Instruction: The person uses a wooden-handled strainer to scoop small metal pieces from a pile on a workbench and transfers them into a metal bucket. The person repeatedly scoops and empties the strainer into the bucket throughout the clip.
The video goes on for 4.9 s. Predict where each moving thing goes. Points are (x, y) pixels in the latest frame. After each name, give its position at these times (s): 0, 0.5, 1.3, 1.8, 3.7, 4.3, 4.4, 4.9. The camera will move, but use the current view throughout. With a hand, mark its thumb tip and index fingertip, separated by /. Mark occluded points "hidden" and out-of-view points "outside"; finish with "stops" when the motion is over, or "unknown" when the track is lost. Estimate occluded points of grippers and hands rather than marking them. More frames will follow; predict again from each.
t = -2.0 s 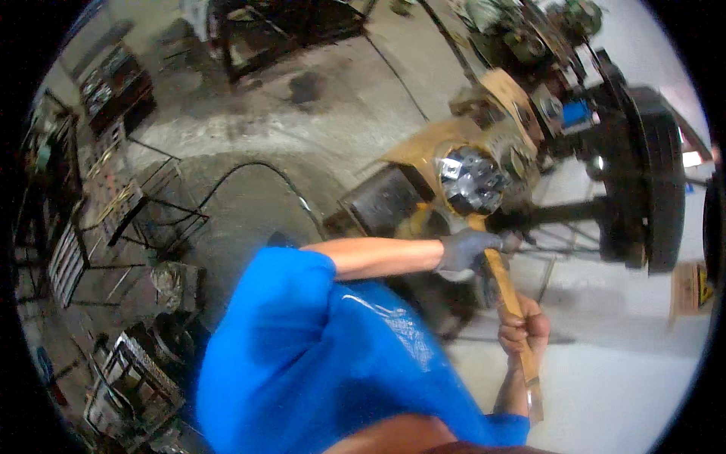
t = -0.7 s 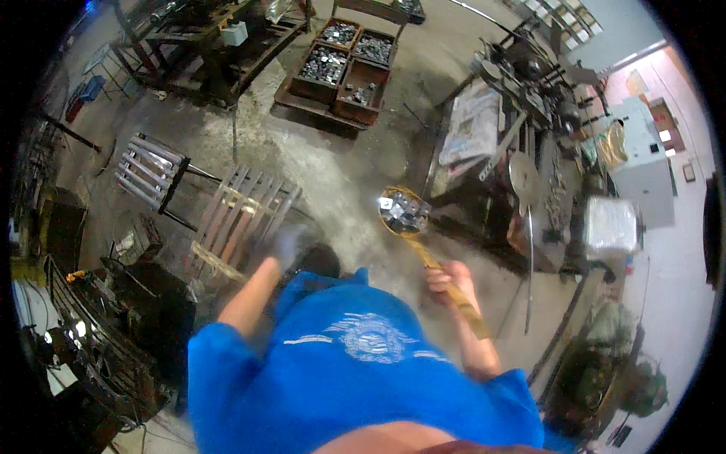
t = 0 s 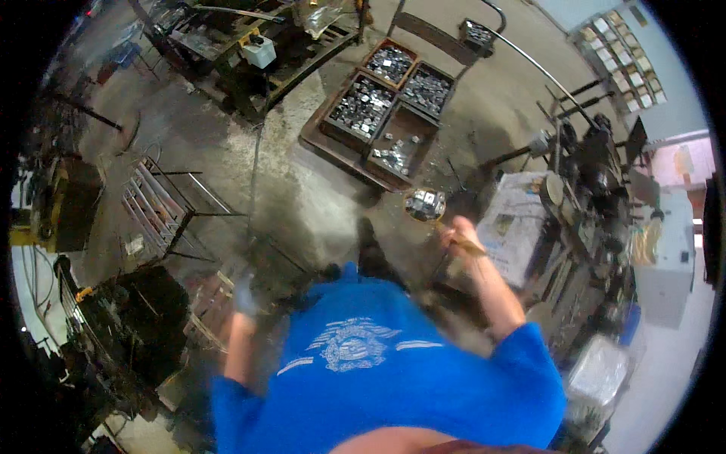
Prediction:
wooden-handled strainer: (440, 226) (419, 157) (437, 136) (399, 166) (192, 390) (184, 413) (205, 422) outside
scoopful of small metal pieces: (424, 204) (400, 159) (402, 159) (402, 159) hidden hidden hidden hidden
left hand: (254, 273)/(257, 266) (282, 296)/(286, 295) (318, 299)/(317, 295) (316, 358)/(313, 352) outside outside outside (157, 452)/(151, 447)
right hand: (452, 222)/(446, 224) (414, 171)/(417, 176) (431, 175)/(435, 181) (412, 218)/(418, 223) (235, 401)/(239, 402) (211, 422)/(212, 423) (225, 430)/(223, 427) outside

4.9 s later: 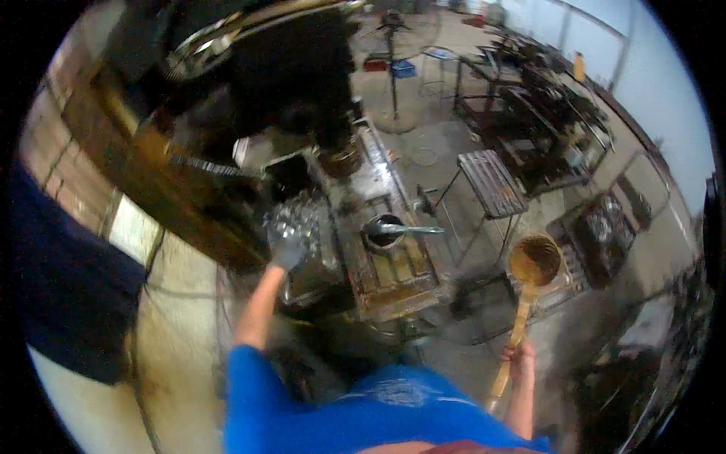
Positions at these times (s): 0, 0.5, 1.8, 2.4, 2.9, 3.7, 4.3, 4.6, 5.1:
wooden-handled strainer: (528, 293) (492, 312) (486, 316) (483, 318) (481, 320) (477, 315) (484, 307) (482, 298) (448, 363)
left hand: (300, 245)/(299, 234) (302, 240)/(294, 234) (281, 232)/(282, 232) (284, 234)/(284, 234) (280, 237)/(277, 239) (273, 238)/(271, 236) (284, 236)/(283, 234) (291, 231)/(290, 226) (287, 244)/(285, 233)
right hand: (519, 331)/(511, 333) (495, 340)/(488, 338) (486, 346)/(477, 338) (485, 345)/(475, 339) (483, 346)/(473, 340) (481, 344)/(472, 337) (490, 346)/(477, 341) (497, 355)/(480, 352) (481, 444)/(460, 432)

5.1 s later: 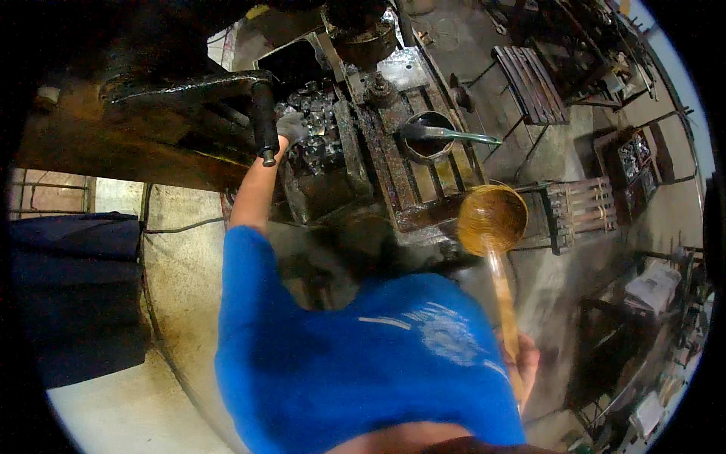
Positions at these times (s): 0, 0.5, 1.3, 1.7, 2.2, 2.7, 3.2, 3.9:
wooden-handled strainer: (496, 259) (484, 258) (483, 248) (483, 250) (481, 247) (465, 252) stops
handful of small metal pieces: hidden hidden hidden hidden (333, 147) (468, 208) (465, 204) (463, 205)
left hand: (308, 130)/(303, 119) (316, 154)/(319, 136) (319, 150)/(314, 143) (318, 153)/(315, 143) (350, 161)/(347, 136) (463, 209)/(467, 199) (300, 129)/(304, 102) (299, 130)/(301, 117)
right hand: (524, 350)/(504, 334) (505, 356)/(488, 333) (502, 348)/(483, 324) (499, 348)/(483, 324) (497, 333)/(485, 305) (507, 324)/(483, 310) (512, 327)/(482, 312) (495, 334)/(472, 312)

